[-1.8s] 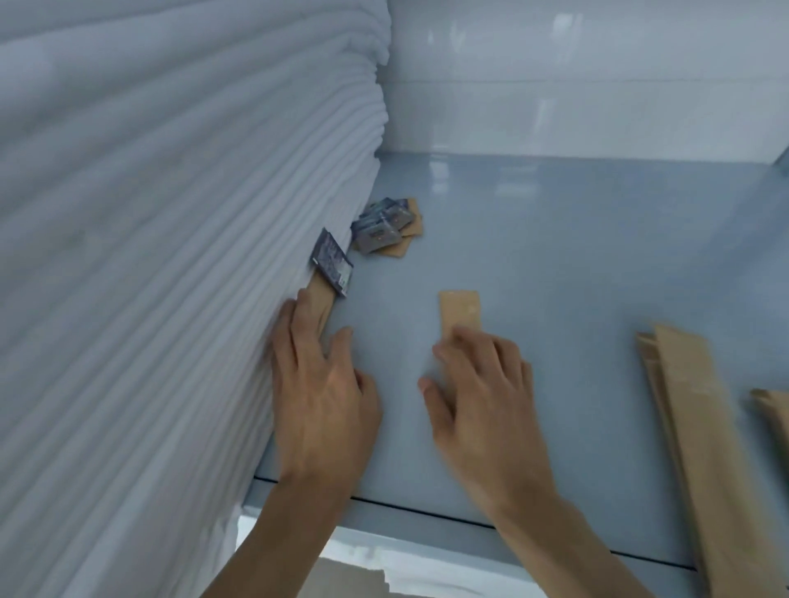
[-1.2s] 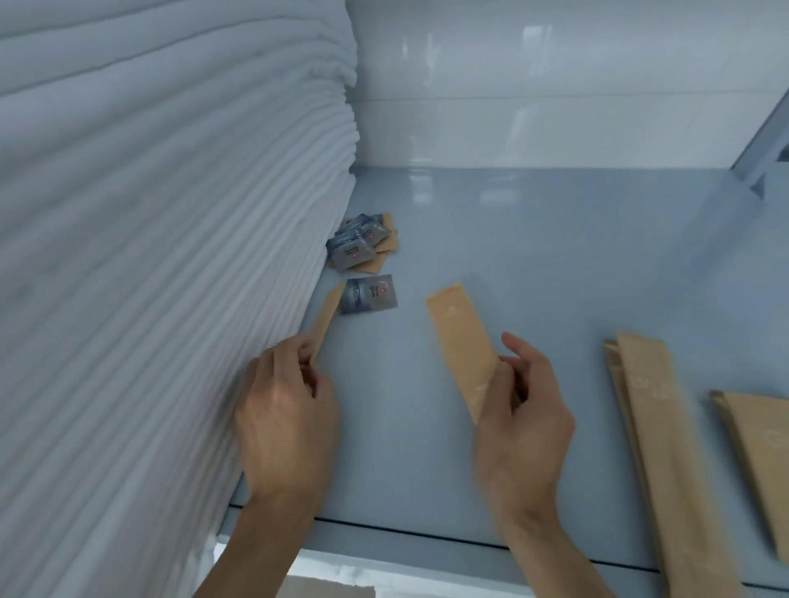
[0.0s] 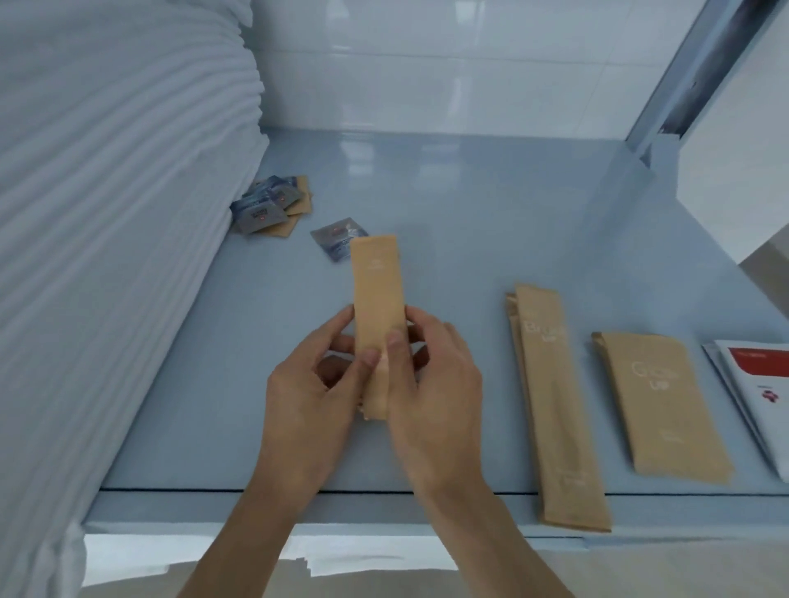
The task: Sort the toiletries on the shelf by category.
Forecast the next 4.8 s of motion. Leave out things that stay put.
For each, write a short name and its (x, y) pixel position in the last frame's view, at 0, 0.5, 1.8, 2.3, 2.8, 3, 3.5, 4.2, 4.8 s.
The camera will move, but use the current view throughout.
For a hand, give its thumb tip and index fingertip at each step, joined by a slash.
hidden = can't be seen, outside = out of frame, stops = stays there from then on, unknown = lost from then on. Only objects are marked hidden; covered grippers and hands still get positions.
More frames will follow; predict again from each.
narrow kraft paper packet: (380, 318) (445, 362) (490, 344) stops
narrow kraft paper packet: (392, 351) (425, 355) (442, 337) stops
single silver-blue sachet: (338, 238) (338, 238) (328, 261) (256, 261) (242, 265) (245, 268) hidden hidden hidden
bunch of silver-blue sachets: (265, 205) (265, 205) (265, 205) (265, 205) (257, 194) (249, 185) (251, 232) (275, 263) (213, 359)
left hand: (373, 350)/(365, 304) (457, 377)/(444, 398) (283, 259)/(278, 219) (254, 258)/(221, 220) (233, 269)/(209, 231) (237, 267)/(212, 233) (218, 237)/(211, 226) (246, 258)/(240, 219) (250, 429)/(221, 404)
right hand: (396, 329)/(396, 306) (466, 369)/(465, 364) (309, 252)/(326, 239) (283, 217)/(273, 225) (257, 213)/(284, 177) (252, 207)/(263, 176) (247, 223)/(250, 225) (277, 264)/(270, 214) (237, 341)/(221, 346)

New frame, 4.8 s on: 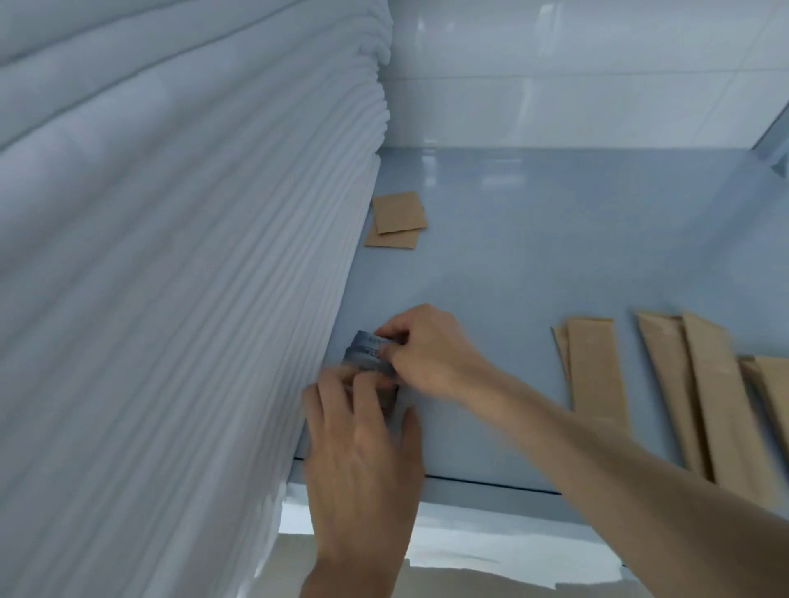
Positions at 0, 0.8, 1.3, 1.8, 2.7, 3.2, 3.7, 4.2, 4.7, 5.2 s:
bunch of silver-blue sachets: (370, 358) (329, 406) stops
square kraft paper packets: (397, 218) (397, 218) (397, 218) (386, 215) (511, 265) (490, 319) (479, 372) (483, 394) stops
left hand: (407, 421)/(388, 397) (393, 385)/(399, 370) (408, 286)/(418, 274) (400, 281)/(411, 278) (478, 301)/(486, 312) (449, 327)/(475, 337) (463, 371)/(456, 378) (466, 395)/(446, 379) unknown
right hand: (387, 343)/(370, 347) (396, 325)/(384, 311) (441, 254)/(441, 229) (382, 230)/(407, 208) (549, 258)/(541, 249) (516, 326)/(516, 335) (506, 359)/(505, 315) (514, 378)/(509, 341) unknown

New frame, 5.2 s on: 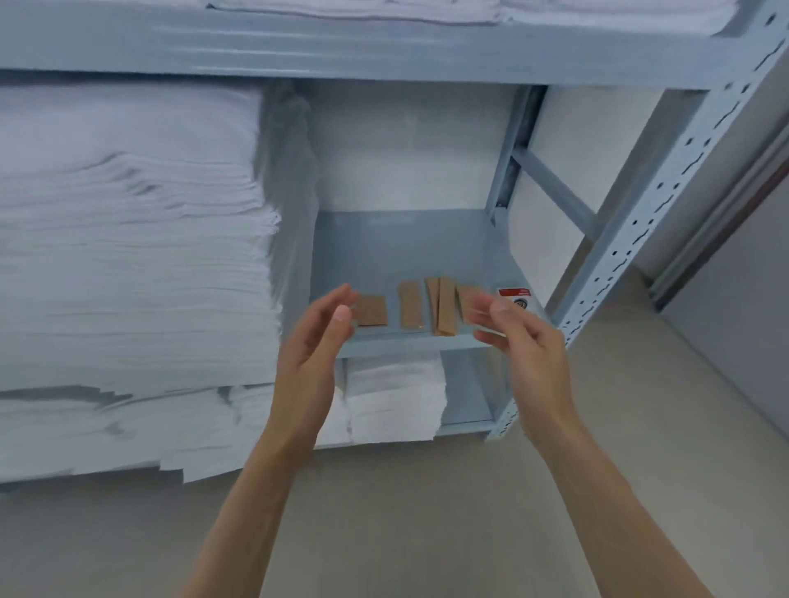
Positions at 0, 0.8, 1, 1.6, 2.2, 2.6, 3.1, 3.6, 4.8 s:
bunch of silver-blue sachets: (318, 321) (318, 321) (318, 321) (318, 321) (320, 312) (325, 318) (335, 303) (387, 274) (333, 309)
square kraft paper packets: (370, 311) (370, 311) (370, 311) (370, 311) (370, 311) (369, 313) (368, 312) (449, 254) (378, 303)
left hand: (347, 307)/(356, 288) (508, 268)/(510, 256) (484, 282)/(483, 270) (388, 283)/(393, 279) (326, 329)/(331, 309) (321, 320)/(320, 308) (334, 305)/(328, 294) (397, 264)/(387, 260) (339, 310)/(326, 300)
right hand: (496, 305)/(476, 297) (664, 281)/(632, 275) (633, 287)/(606, 283) (490, 275)/(480, 279) (390, 306)/(387, 300) (372, 307)/(370, 278) (377, 302)/(378, 294) (448, 259)/(448, 253) (383, 304)/(387, 293)

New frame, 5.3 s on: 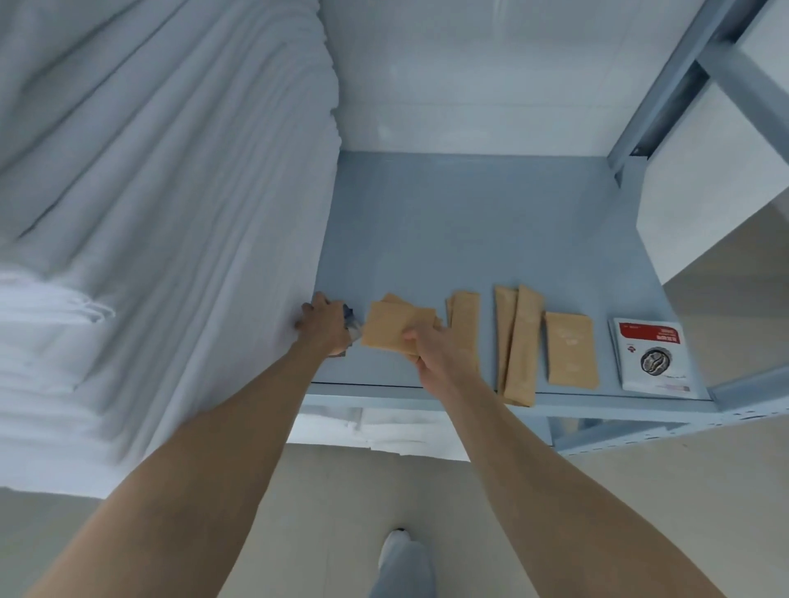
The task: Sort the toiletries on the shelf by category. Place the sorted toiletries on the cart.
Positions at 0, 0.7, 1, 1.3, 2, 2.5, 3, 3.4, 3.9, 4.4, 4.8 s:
bunch of silver-blue sachets: (349, 321) (581, 415) outside hidden outside outside outside outside outside outside outside
square kraft paper packets: (397, 325) (687, 404) outside hidden outside outside outside outside outside outside outside
left hand: (346, 329)/(336, 314) (605, 408)/(570, 355) outside outside outside outside outside outside outside outside outside
right hand: (408, 332)/(403, 320) (712, 458)/(758, 400) unknown

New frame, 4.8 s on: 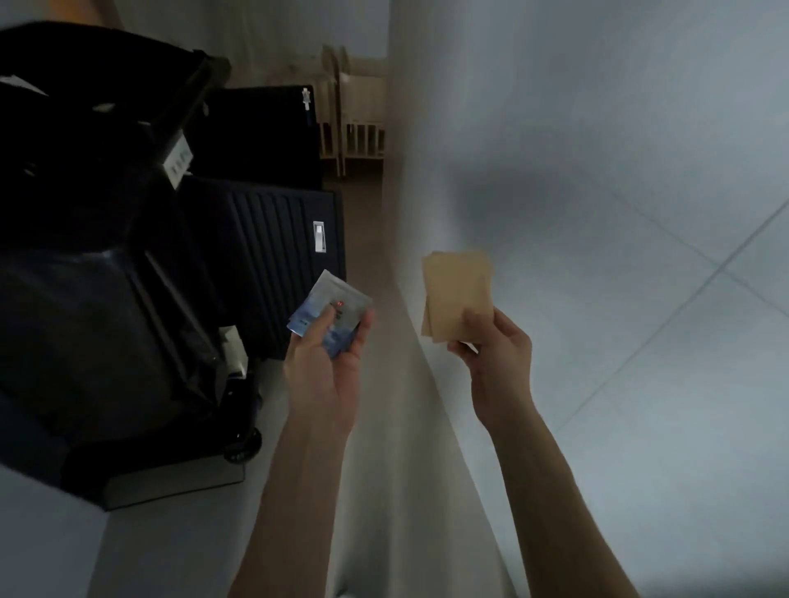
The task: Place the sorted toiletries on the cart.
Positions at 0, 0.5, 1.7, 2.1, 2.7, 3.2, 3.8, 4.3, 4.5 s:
bunch of silver-blue sachets: (329, 313) (349, 198) (242, 122) (217, 115) (173, 69) (104, 66) (70, 71) (77, 96) (77, 97)
square kraft paper packets: (457, 296) (428, 192) (248, 102) (217, 87) (186, 61) (116, 56) (104, 92) (105, 103) (107, 106)
left hand: (337, 315)/(331, 300) (352, 193)/(347, 190) (240, 121)/(237, 121) (213, 117)/(207, 126) (170, 74)/(158, 72) (102, 70)/(88, 68) (64, 78)/(58, 76) (75, 103)/(69, 100) (77, 102)/(70, 102)
right hand: (469, 322)/(459, 318) (433, 203)/(428, 199) (255, 113)/(251, 107) (218, 106)/(213, 99) (188, 75)/(182, 70) (118, 63)/(109, 54) (90, 86)/(73, 94) (119, 121)/(85, 119) (107, 118)/(71, 111)

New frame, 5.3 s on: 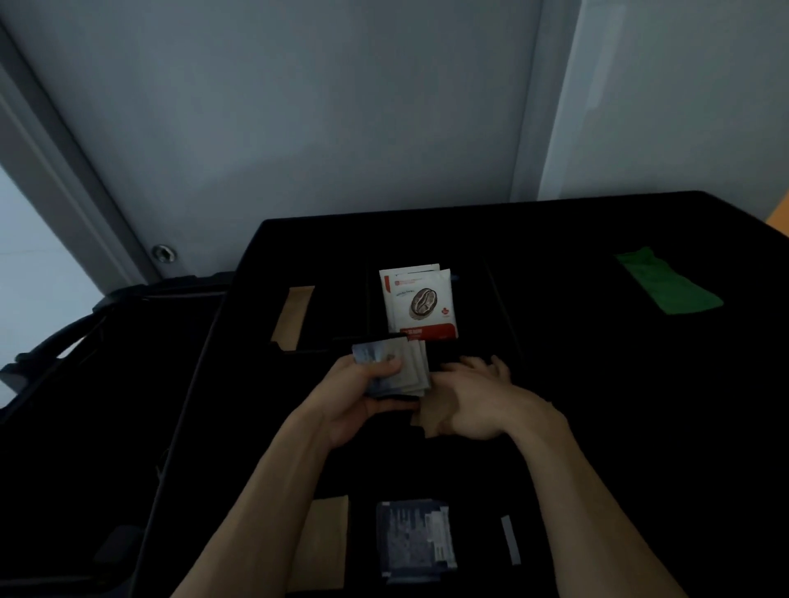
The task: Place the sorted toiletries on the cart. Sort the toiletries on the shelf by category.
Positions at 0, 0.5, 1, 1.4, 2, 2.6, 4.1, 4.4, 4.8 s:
bunch of silver-blue sachets: (392, 366) (378, 345) (389, 396) (416, 505) (433, 526) (433, 543) hidden hidden hidden
square kraft paper packets: (435, 406) (458, 410) (458, 410) (458, 410) (458, 410) (458, 410) hidden hidden hidden
left hand: (405, 365)/(411, 357) (390, 339)/(396, 329) (382, 377)/(402, 367) (414, 488)/(413, 465) (415, 522)/(427, 475) (398, 521)/(406, 459) unknown
right hand: (437, 424)/(419, 382) (444, 325)/(440, 307) (409, 391)/(402, 357) (436, 494)/(420, 460) (448, 497)/(441, 472) (441, 468)/(437, 461) unknown

